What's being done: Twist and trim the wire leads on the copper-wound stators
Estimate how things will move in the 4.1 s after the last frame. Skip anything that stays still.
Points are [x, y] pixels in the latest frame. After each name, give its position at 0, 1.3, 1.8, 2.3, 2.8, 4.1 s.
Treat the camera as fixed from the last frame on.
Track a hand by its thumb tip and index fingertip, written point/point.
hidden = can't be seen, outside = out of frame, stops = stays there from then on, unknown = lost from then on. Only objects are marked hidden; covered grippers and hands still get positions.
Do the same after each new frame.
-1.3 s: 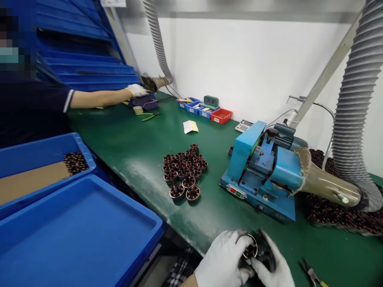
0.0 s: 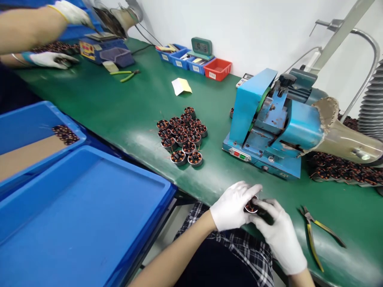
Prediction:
left hand: [257, 217]/[262, 189] [255, 216]/[257, 191] [249, 213]/[256, 188] [251, 214]/[253, 182] [257, 221]/[254, 194] [247, 209]/[253, 192]
right hand: [256, 212]/[256, 203] [271, 195]/[269, 196] [262, 195]/[261, 202] [254, 203]/[255, 192] [277, 181]/[274, 180] [248, 211]/[243, 205]

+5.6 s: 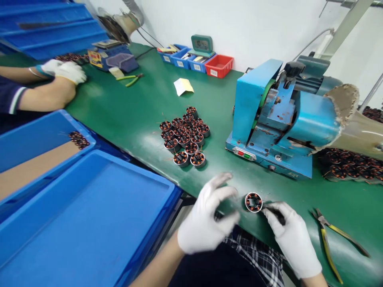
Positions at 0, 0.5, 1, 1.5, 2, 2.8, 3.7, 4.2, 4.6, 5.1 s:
copper-wound stator: [254, 203] [253, 203] [255, 205] [255, 207] [257, 207] [257, 206] [256, 226] [257, 219] [250, 222] [245, 204]
left hand: [235, 212]/[238, 198] [256, 213]/[257, 194] [268, 234]/[266, 182] [256, 211]/[259, 206] [255, 209]/[259, 208] [255, 208]/[260, 205] [258, 239]/[267, 215] [261, 231]/[266, 206] [255, 229]/[265, 214] [248, 213]/[251, 197]
right hand: [268, 209]/[265, 207] [282, 205]/[272, 198] [259, 214]/[253, 191] [258, 207]/[257, 215] [268, 207]/[266, 205] [266, 209]/[260, 207] [268, 216]/[269, 227] [270, 215]/[267, 218] [267, 210]/[266, 218] [255, 202]/[253, 208]

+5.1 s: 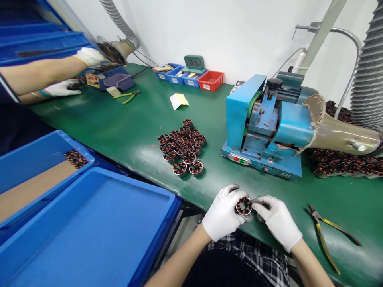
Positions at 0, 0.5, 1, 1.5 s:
copper-wound stator: [244, 206] [241, 204] [255, 206] [254, 208]
yellow-handled cutting pliers: [322, 224] [322, 224] [302, 224] [267, 224]
left hand: [246, 215]/[248, 199] [251, 219]/[250, 195] [251, 209]/[255, 208] [252, 209]/[253, 208]

